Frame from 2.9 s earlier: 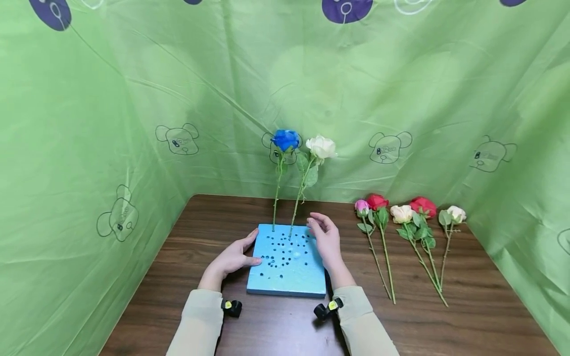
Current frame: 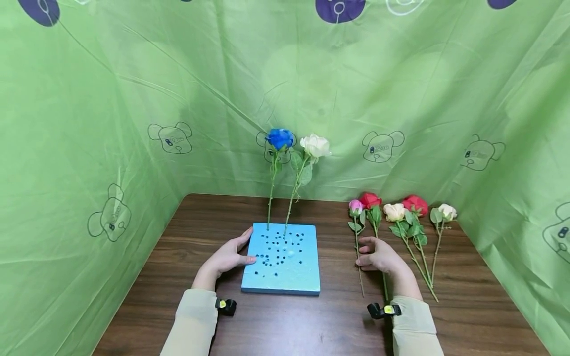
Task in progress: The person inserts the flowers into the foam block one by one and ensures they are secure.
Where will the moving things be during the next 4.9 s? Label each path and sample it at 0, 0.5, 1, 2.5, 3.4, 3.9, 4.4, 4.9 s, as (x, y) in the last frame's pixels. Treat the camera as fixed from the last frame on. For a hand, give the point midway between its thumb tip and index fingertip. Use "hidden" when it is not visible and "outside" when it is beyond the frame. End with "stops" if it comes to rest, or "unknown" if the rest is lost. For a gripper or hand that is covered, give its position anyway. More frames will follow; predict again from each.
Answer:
pink rose: (356, 235) (356, 236) (355, 236) (350, 213) (362, 199) (369, 194) (367, 192) (353, 198)
right hand: (359, 254) (357, 257) (356, 260) (350, 244) (350, 232) (349, 225) (336, 225) (326, 227)

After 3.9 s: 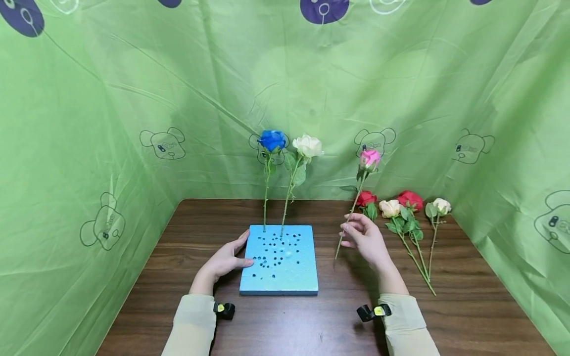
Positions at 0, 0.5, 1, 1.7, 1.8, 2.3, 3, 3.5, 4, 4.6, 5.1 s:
pink rose: (359, 191) (358, 189) (345, 196) (327, 190) (325, 190) (325, 192) (314, 192) (313, 191) (323, 192) (315, 191) (323, 193)
right hand: (344, 223) (331, 224) (321, 226) (307, 213) (306, 214) (302, 219) (301, 226) stops

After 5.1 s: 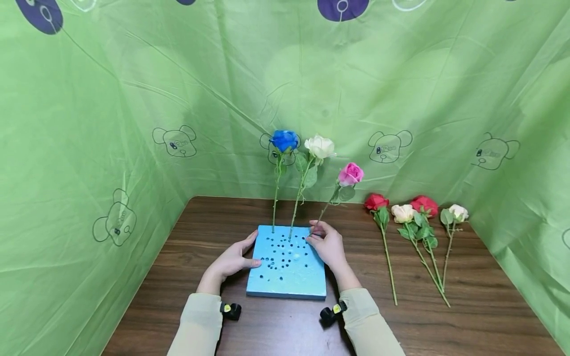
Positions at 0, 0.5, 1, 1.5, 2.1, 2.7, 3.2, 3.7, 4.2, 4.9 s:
right hand: (307, 231) (310, 233) (310, 232) (317, 232) (352, 245) (387, 250) (391, 255) (392, 256) (392, 258) (388, 262)

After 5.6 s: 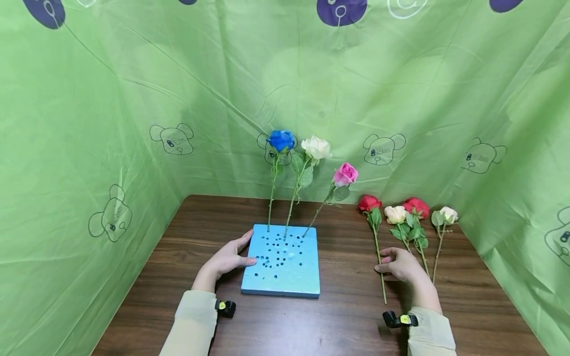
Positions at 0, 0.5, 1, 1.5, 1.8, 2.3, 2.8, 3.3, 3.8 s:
red rose: (376, 237) (376, 236) (374, 216) (402, 186) (411, 175) (382, 174) (313, 197) (295, 200) (292, 203)
right hand: (379, 264) (380, 262) (377, 244) (387, 222) (383, 217) (345, 228) (292, 234) (275, 229) (275, 231)

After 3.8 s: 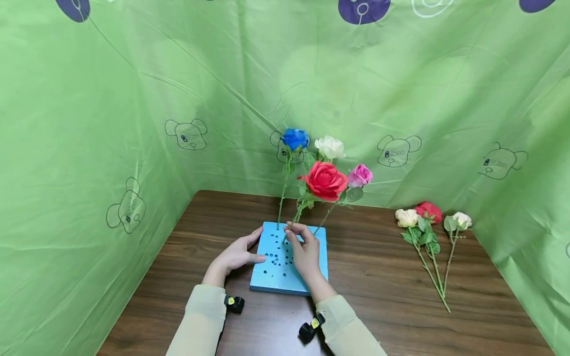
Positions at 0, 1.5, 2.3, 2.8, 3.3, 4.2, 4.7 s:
red rose: (304, 203) (297, 205) (292, 199) (289, 189) (291, 189) stops

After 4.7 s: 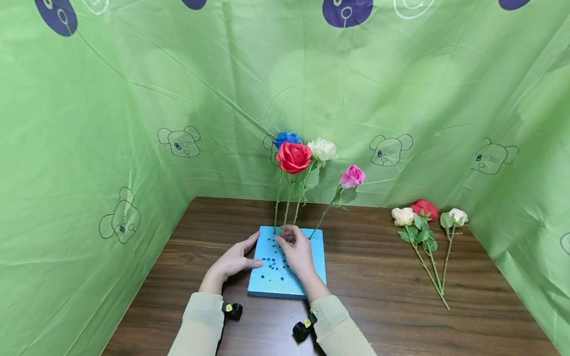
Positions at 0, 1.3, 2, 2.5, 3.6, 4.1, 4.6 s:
right hand: (277, 234) (279, 234) (279, 235) (289, 239) (388, 250) (434, 259) (437, 264)

